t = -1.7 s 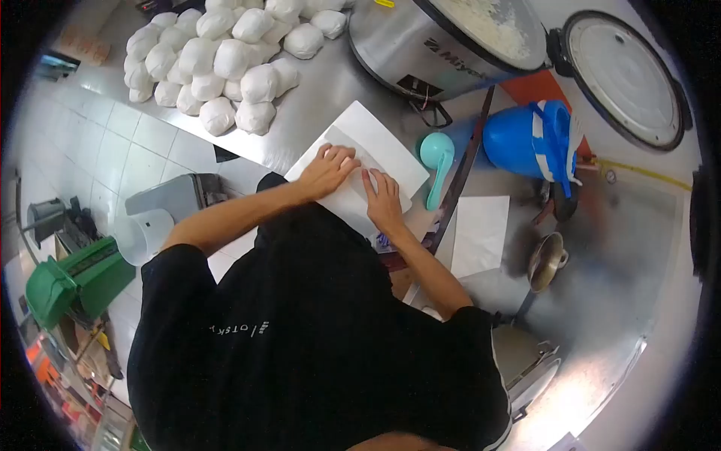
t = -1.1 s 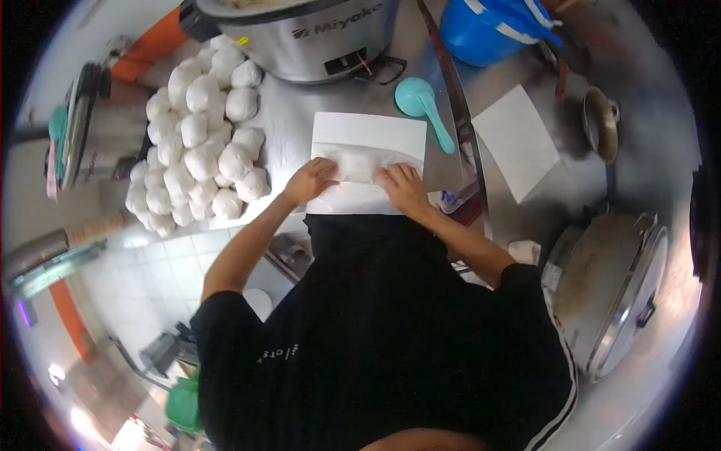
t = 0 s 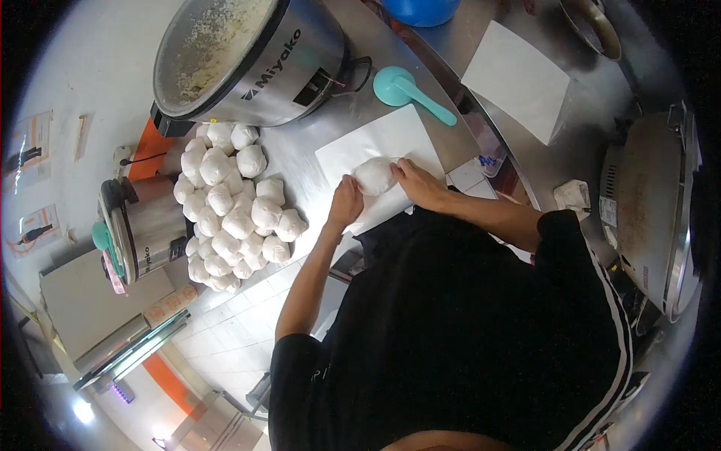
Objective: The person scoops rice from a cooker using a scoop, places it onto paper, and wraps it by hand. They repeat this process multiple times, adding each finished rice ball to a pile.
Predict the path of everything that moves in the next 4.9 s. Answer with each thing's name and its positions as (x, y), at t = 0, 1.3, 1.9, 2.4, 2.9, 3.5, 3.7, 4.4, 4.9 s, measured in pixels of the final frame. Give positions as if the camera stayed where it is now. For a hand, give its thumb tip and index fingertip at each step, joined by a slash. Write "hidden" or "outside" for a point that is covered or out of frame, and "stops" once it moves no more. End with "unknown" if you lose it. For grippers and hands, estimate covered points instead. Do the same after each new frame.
teal rice scoop: (403, 90) (403, 90) (415, 48) (253, 29) (251, 82) (254, 86) (240, 95) (356, 130) (367, 147)
paper-wrapped rice ball: (375, 176) (235, 233) (205, 226) stops
portion of white rice: hidden hidden hidden hidden hidden (275, 107) (269, 110) (379, 124) (380, 144)
left hand: (356, 188)/(356, 182) (222, 235)/(227, 228) (199, 222)/(190, 229) (189, 118)/(135, 107) (189, 119)/(139, 107) (192, 120)/(142, 108) (192, 120)/(141, 107) (360, 208)/(337, 162) (363, 192)/(332, 147)
right hand: (398, 178)/(397, 171) (336, 170)/(321, 145) (412, 67)/(423, 35) (249, 23)/(260, 19) (248, 69)/(255, 70) (251, 78)/(261, 78) (238, 85)/(245, 91) (355, 143)/(359, 129) (367, 171)/(377, 136)

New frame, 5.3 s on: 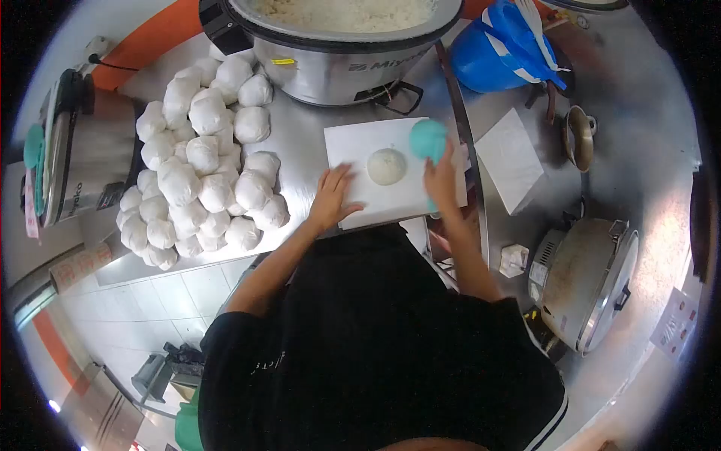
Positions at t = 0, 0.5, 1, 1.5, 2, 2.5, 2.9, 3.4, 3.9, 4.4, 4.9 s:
teal rice scoop: (428, 144) (431, 103) stops
white paper rice wrapper: (381, 173) (389, 166) (388, 183) (381, 182) (384, 178) (385, 191) (382, 194) (381, 201) (385, 198) (389, 196) (392, 188)
left hand: (360, 209)/(352, 171) (355, 199)/(353, 198) (338, 234)/(352, 218) (337, 192)/(328, 199) (375, 179)/(375, 157) (359, 183)/(360, 171) (353, 173)/(357, 163) (398, 230)/(390, 201) (364, 199)/(368, 189) (359, 204)/(362, 197) (368, 180)/(372, 168)
right hand: (429, 158)/(448, 135) (415, 205)/(414, 176) (431, 219)/(425, 215) (421, 184)/(418, 184) (409, 159)/(401, 144) (421, 190)/(413, 179) (424, 194)/(412, 182) (393, 197)/(384, 187) (406, 205)/(398, 195) (408, 214)/(409, 205) (410, 186)/(409, 176)

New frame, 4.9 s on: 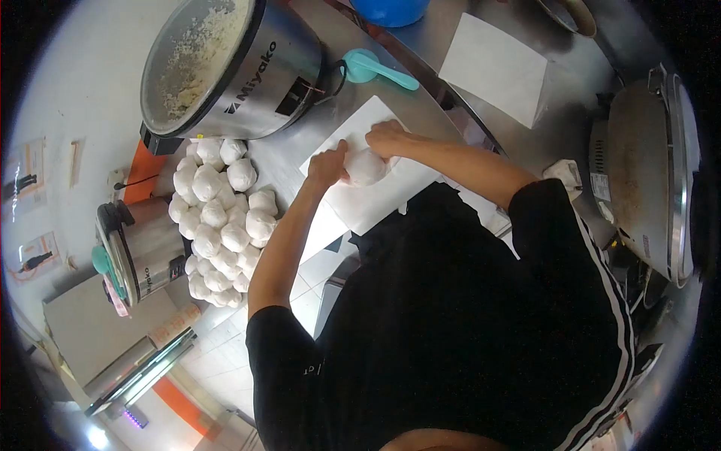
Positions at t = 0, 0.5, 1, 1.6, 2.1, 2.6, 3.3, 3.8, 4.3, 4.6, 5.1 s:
teal rice scoop: (368, 67) (368, 67) (368, 67) (368, 67) (365, 66) (418, 45) (244, 58) (248, 79) (237, 94) (233, 100) (232, 94)
white paper rice wrapper: (365, 167) (368, 173) (373, 169) (336, 172) (257, 258) stops
portion of white rice: hidden hidden hidden hidden hidden hidden hidden (238, 95) (231, 111) stops
left hand: (344, 171)/(342, 158) (350, 181)/(348, 180) (359, 168)/(357, 157) (319, 166)/(326, 158) (237, 258)/(250, 262) (227, 269)/(227, 278) (180, 129)/(128, 126) (185, 137)/(129, 130) (185, 136)/(136, 138) unknown
right hand: (385, 155)/(381, 146) (388, 167)/(388, 160) (393, 174)/(392, 167) (337, 171)/(340, 151) (383, 85)/(376, 53) (398, 79)/(409, 55) (229, 58)/(234, 50) (230, 71)/(235, 66) (221, 96)/(231, 90) (219, 86)/(227, 90) (228, 87)/(232, 90)

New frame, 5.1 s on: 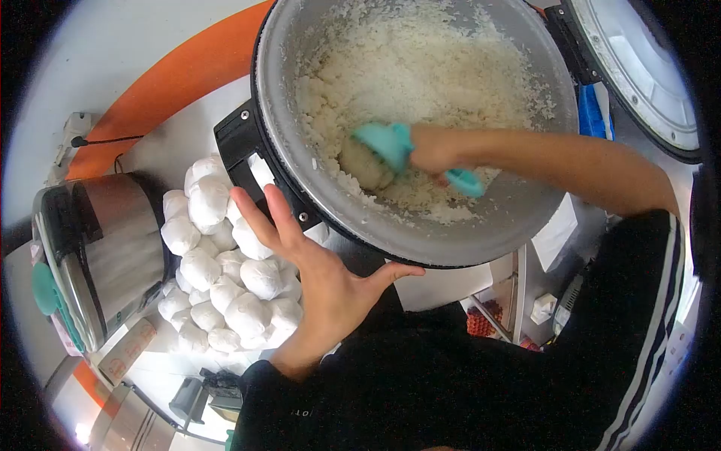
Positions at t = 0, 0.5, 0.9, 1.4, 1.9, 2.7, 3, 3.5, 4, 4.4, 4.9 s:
teal rice scoop: (390, 147) (432, 171) (519, 292) (445, 263) (481, 258) (490, 172) stops
white paper rice wrapper: (443, 286) (443, 286) (443, 286) (443, 286) (443, 286) (453, 277) (448, 284) (441, 271) (447, 275) (447, 282) (442, 276)
portion of white rice: (367, 165) (402, 159) (507, 263) (464, 258) (436, 256) stops
left hand: (414, 269)/(265, 184) (416, 270)/(269, 203) (432, 305)/(424, 272) (431, 300)/(416, 258) (423, 304)/(416, 274) (432, 319)/(431, 307) (402, 325)/(412, 317) (401, 291)/(394, 292) (440, 272)/(444, 257) (422, 270)/(426, 261) (411, 260)/(416, 249)
right hand: (425, 161)/(423, 166) (481, 193)/(445, 184) (525, 316)/(515, 301) (441, 290)/(465, 268) (482, 282)/(504, 264) (483, 284)/(482, 280) (484, 302)/(481, 301) (473, 265)/(468, 260) (469, 254)/(470, 249) (477, 263)/(478, 253) (473, 269)/(465, 246)

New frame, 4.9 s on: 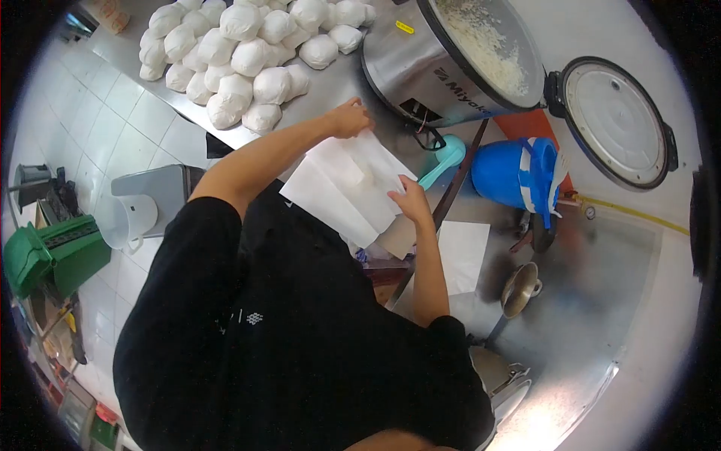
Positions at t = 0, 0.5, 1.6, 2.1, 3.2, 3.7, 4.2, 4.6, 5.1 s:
teal rice scoop: (447, 154) (447, 154) (447, 154) (447, 154) (447, 154) (447, 154) (449, 155) (457, 166) (513, 189)
white paper rice wrapper: (360, 178) (361, 176) (363, 188) (361, 188) (369, 192) (387, 161) (230, 77) (197, 33) outside
left hand: (355, 136)/(367, 130) (349, 220)/(364, 190) (340, 173)/(353, 171) (357, 168)/(372, 165) (379, 179)/(370, 169) (385, 141)/(394, 150) (234, 52)/(224, 61) (198, 10)/(189, 24) outside
right hand: (390, 195)/(397, 171) (381, 178)/(380, 165) (357, 222)/(363, 212) (370, 207)/(380, 202) (373, 205)/(379, 202) (381, 175)/(400, 166) (431, 166)/(462, 160) (444, 174)/(469, 173) (498, 183)/(518, 188)

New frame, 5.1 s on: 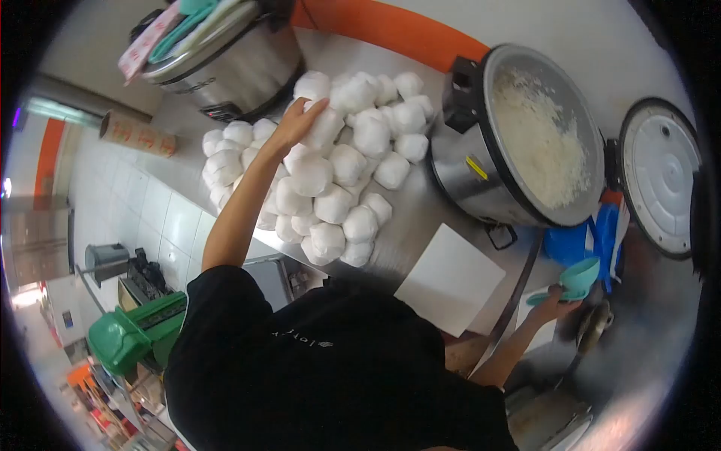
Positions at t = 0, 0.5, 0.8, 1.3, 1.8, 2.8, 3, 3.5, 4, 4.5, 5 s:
teal rice scoop: (576, 280) (598, 232) (549, 150) (489, 148) (492, 129) (473, 160) (482, 170) (496, 151) (477, 165) (551, 245) (459, 270)
white paper rice wrapper: (320, 123) (419, 206) (423, 194) stops
portion of white rice: hidden hidden hidden hidden hidden hidden (507, 141) (513, 125) (505, 137) (572, 228) hidden
left hand: (325, 101)/(318, 106) (437, 201)/(420, 186) (450, 167)/(439, 135) (506, 186)/(474, 83) (501, 188)/(474, 84) (500, 183)/(475, 84) (505, 184)/(476, 83) (500, 188)/(474, 87) (506, 183)/(480, 83) (443, 288)/(467, 247) (425, 287)/(446, 254)
right hand: (561, 287)/(578, 286) (588, 244)/(602, 232) (563, 162)/(565, 156) (509, 155)/(509, 158) (510, 140)/(506, 141) (499, 166)/(494, 167) (512, 177)/(504, 176) (519, 163)/(522, 150) (502, 175)/(492, 171) (562, 259)/(550, 248) (451, 287)/(481, 281)

